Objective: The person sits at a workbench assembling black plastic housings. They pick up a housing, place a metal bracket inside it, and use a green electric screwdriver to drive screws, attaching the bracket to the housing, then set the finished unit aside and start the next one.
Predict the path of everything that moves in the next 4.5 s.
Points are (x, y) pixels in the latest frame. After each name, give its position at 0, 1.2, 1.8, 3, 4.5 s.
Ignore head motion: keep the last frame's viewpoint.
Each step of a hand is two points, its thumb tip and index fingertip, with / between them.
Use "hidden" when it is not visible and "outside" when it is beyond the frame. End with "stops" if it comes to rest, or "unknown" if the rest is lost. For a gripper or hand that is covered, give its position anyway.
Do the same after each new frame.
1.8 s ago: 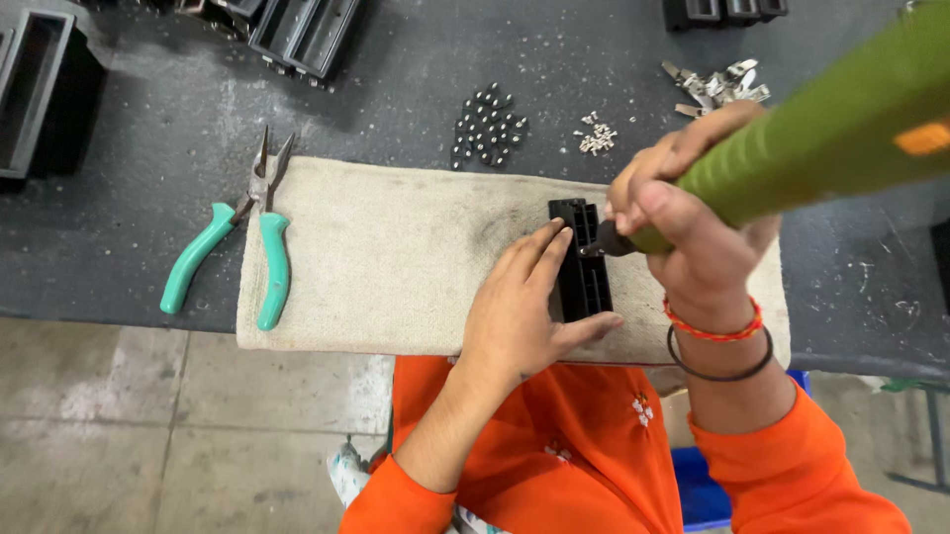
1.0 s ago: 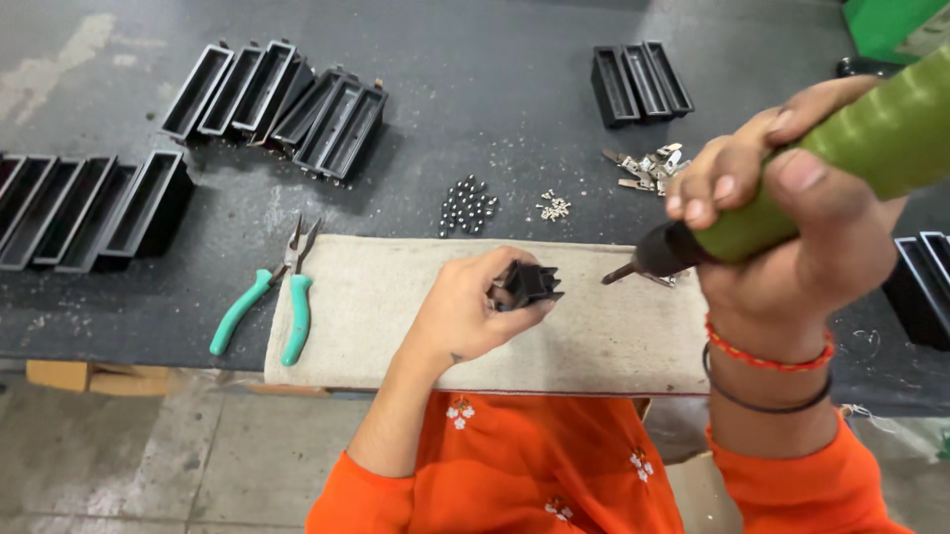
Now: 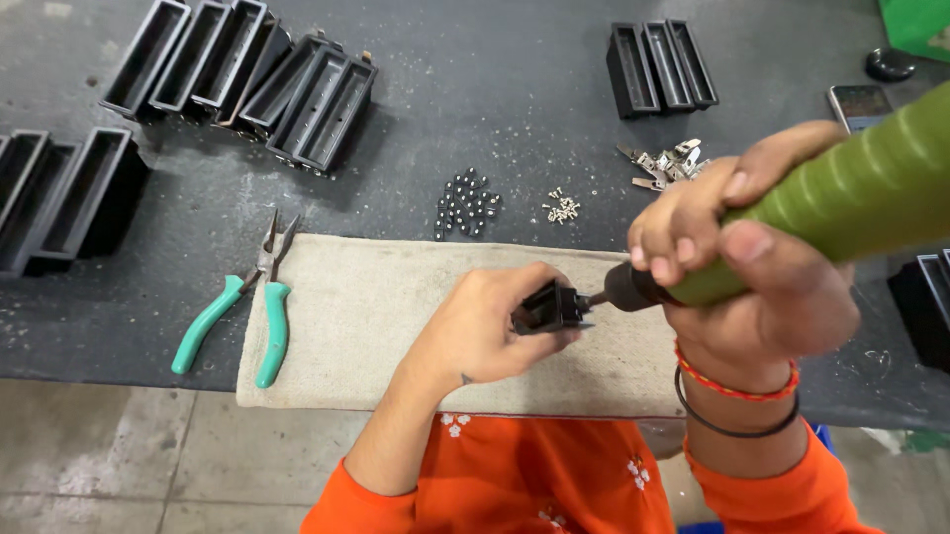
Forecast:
black plastic housing: (549, 309) (517, 309) (513, 310) (522, 311) (530, 323)
green electric screwdriver: (816, 208) (804, 107) (648, 47) stops
metal bracket: hidden (641, 183) (628, 194) (582, 301) (538, 316)
left hand: (570, 335)/(559, 300) (552, 308)/(523, 277) (550, 312)/(517, 278) (561, 314)/(527, 278) (565, 325)/(552, 274)
right hand: (748, 232)/(751, 200) (753, 177)/(733, 161) (634, 204)/(644, 196) (586, 320)/(591, 303) (549, 347)/(563, 318)

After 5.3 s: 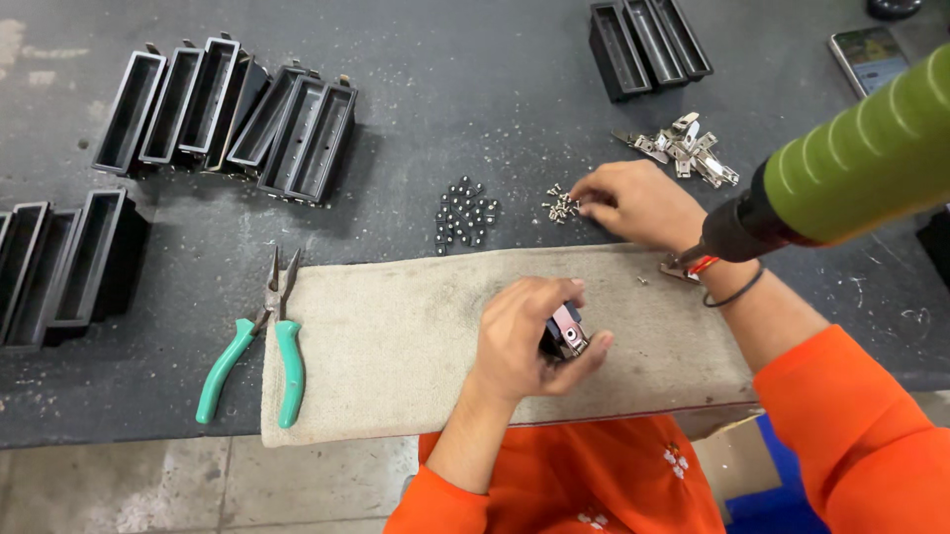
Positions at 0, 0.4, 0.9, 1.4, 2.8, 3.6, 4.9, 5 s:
black plastic housing: (558, 334) (561, 335) (555, 334) (540, 334) (583, 323) stops
metal bracket: (568, 329) (571, 330) (566, 330) (551, 331) (593, 319) stops
left hand: (607, 331)/(572, 285) (613, 329)/(576, 282) (605, 329)/(572, 283) (588, 328)/(556, 287) (627, 332)/(599, 271) (620, 328)/(595, 265) (638, 321)/(601, 265) (637, 320)/(599, 265)
right hand: (586, 209)/(578, 197) (583, 207)/(580, 200) (586, 213)/(581, 205) (569, 208)/(569, 198) (616, 334)/(610, 316) (613, 340)/(608, 318) (617, 316)/(625, 300) (617, 315)/(623, 300)

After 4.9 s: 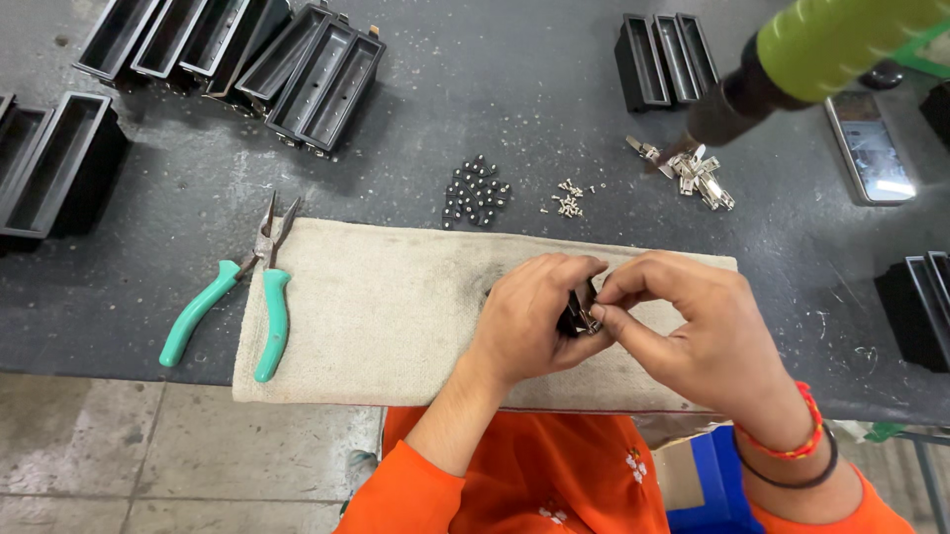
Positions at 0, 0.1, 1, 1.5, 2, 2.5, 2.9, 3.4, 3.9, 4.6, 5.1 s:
green electric screwdriver: (816, 52) (816, 52) (816, 52) (815, 300) (797, 309) (796, 323) (791, 331) (817, 324) (857, 188) stops
left hand: (622, 323)/(597, 263) (621, 322)/(597, 263) (622, 309)/(592, 260) (620, 310)/(591, 253) (626, 312)/(593, 254) (631, 308)/(592, 249) (627, 306)/(590, 251) (633, 304)/(595, 254) (630, 308)/(598, 260) (626, 323)/(597, 260) (630, 321)/(597, 260)
right hand: (605, 314)/(615, 300) (605, 314)/(613, 299) (787, 218)/(817, 197) (846, 329)/(848, 300) (876, 358)/(858, 322) (936, 410)/(885, 353) outside/(872, 370) (889, 373)/(891, 361) (685, 354)/(706, 339) (617, 325)/(608, 303) (612, 317)/(625, 303)

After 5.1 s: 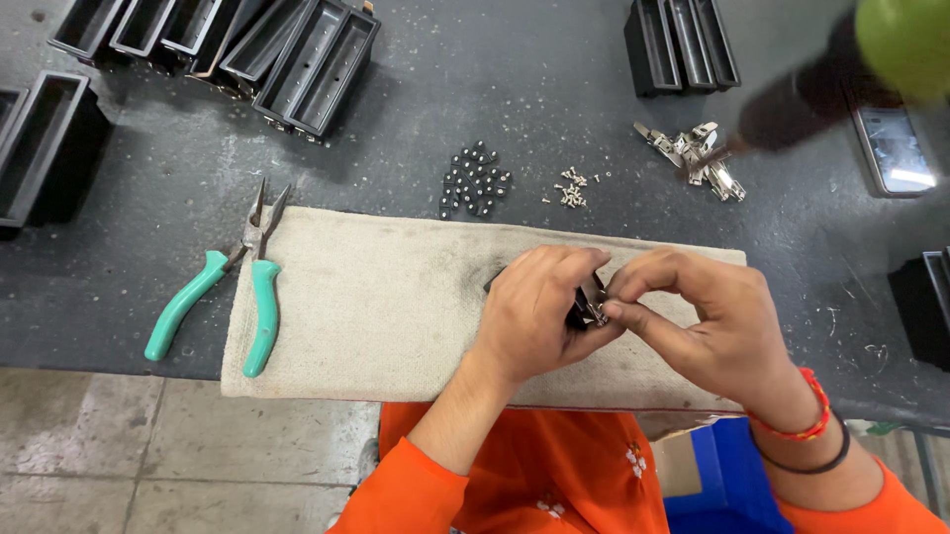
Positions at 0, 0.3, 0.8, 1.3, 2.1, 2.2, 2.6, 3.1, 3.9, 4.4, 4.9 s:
black plastic housing: (580, 304) (584, 303) (579, 306) (582, 309) (587, 311) (589, 310) (562, 307) (561, 309) (561, 288) (525, 332) (534, 303)
green electric screwdriver: (868, 67) (868, 67) (821, 318) (813, 349) (813, 354) (815, 358) (855, 409) (842, 404) outside stops
metal bracket: (594, 303) (601, 300) (593, 299) (599, 302) (604, 303) (606, 302) (629, 337) (634, 340) (571, 281) (526, 336) (485, 349)
left hand: (632, 316)/(599, 253) (635, 301)/(603, 253) (630, 303)/(598, 252) (634, 320)/(604, 256) (642, 315)/(609, 255) (642, 317)/(611, 256) (665, 341)/(632, 285) (664, 344)/(633, 291) (584, 291)/(572, 237) (578, 326)/(539, 286) (549, 351)/(514, 302)
right hand: (613, 311)/(627, 298) (760, 318)/(782, 318) (872, 322)/(867, 334) (921, 390)/(895, 408) (929, 382)/(920, 413) (927, 382)/(920, 412) outside outside (578, 316)/(591, 300) (596, 315)/(568, 294) (566, 297)/(560, 269)

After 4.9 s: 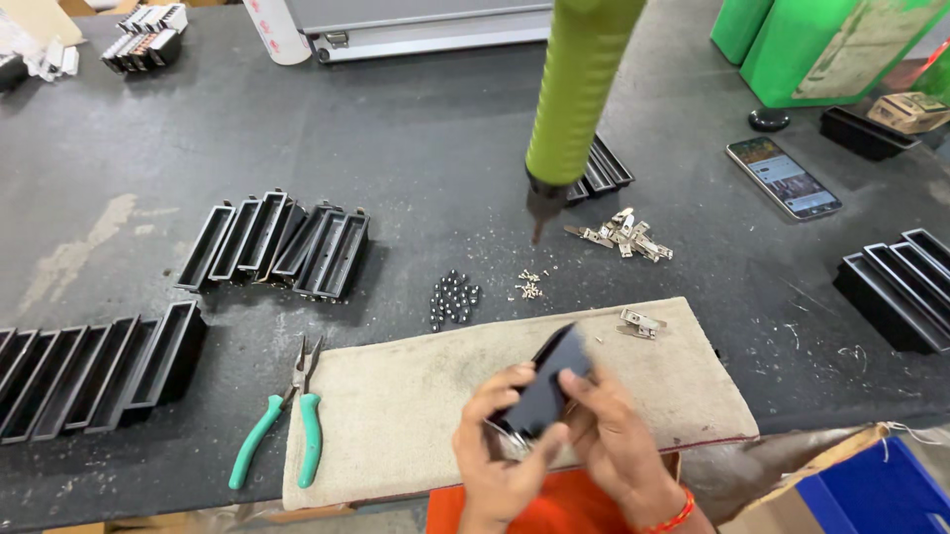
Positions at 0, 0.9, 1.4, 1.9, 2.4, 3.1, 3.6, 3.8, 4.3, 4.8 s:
black plastic housing: (540, 386) (537, 367) (541, 372) (531, 372) (521, 371) (513, 377) (525, 374) (527, 373) (517, 381) (526, 381)
green electric screwdriver: (576, 89) (699, 205) (690, 217) (675, 184) (663, 143) (682, 161) stops
metal bracket: hidden hidden hidden hidden hidden (607, 228) (538, 353) (536, 351) (520, 371) (531, 377)
left hand: (559, 424)/(514, 386) (550, 390)/(527, 341) (555, 397)/(530, 346) (547, 395)/(524, 343) (536, 392)/(518, 345) (529, 397)/(510, 349) (541, 394)/(521, 346) (544, 394)/(522, 344) (556, 381)/(504, 326) (568, 378)/(528, 334)
right hand: (571, 375)/(563, 352) (606, 258)/(610, 247) (588, 293)/(597, 274) (566, 299)/(573, 265) (647, 207)/(605, 193) (583, 232)/(594, 219) (557, 379)/(565, 361) (552, 383)/(555, 361) (547, 395)/(538, 376) (576, 367)/(568, 352)

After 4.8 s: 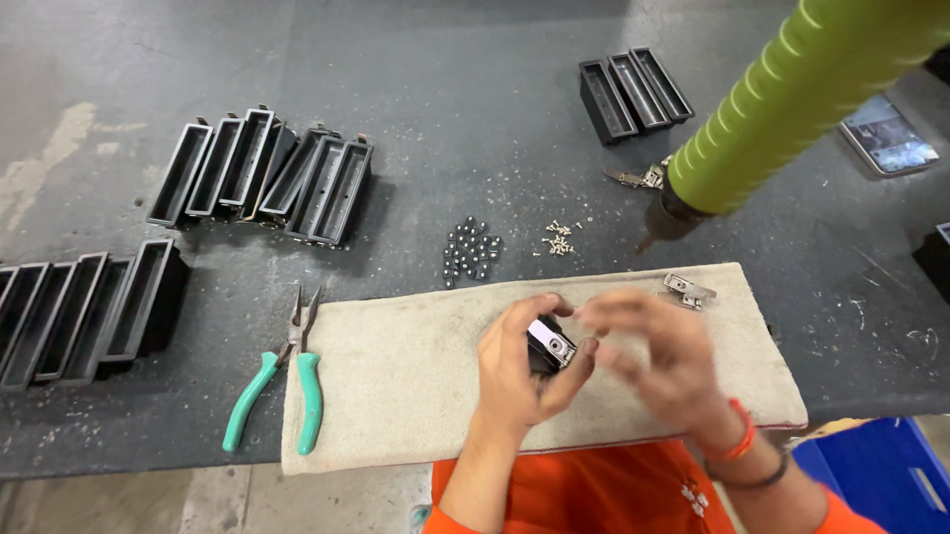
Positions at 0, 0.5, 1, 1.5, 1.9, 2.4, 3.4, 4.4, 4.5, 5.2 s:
black plastic housing: (546, 347) (556, 361) (570, 361) (581, 351) (589, 349) (591, 341) (586, 334) (609, 355) (615, 359) (592, 336)
green electric screwdriver: (787, 104) (787, 104) (787, 104) (787, 104) (787, 104) (787, 104) (834, 301) (885, 358) (910, 374) (834, 225)
metal bracket: (552, 343) (565, 356) (580, 356) (590, 345) (599, 344) (601, 334) (598, 325) (626, 343) (632, 349) (608, 327)
left hand: (592, 346)/(552, 296) (605, 359)/(569, 312) (621, 362)/(581, 309) (630, 362)/(594, 300) (637, 362)/(598, 296) (639, 349)/(598, 289) (633, 338)/(597, 284) (659, 354)/(620, 301) (663, 363)/(624, 309) (642, 347)/(587, 277)
right hand: (600, 333)/(593, 316) (590, 232)/(585, 227) (605, 237)/(606, 229) (609, 365)/(606, 340) (613, 359)/(604, 335) (641, 352)/(621, 328) (874, 332)/(881, 312) outside/(949, 339) outside (936, 254)/(815, 152)

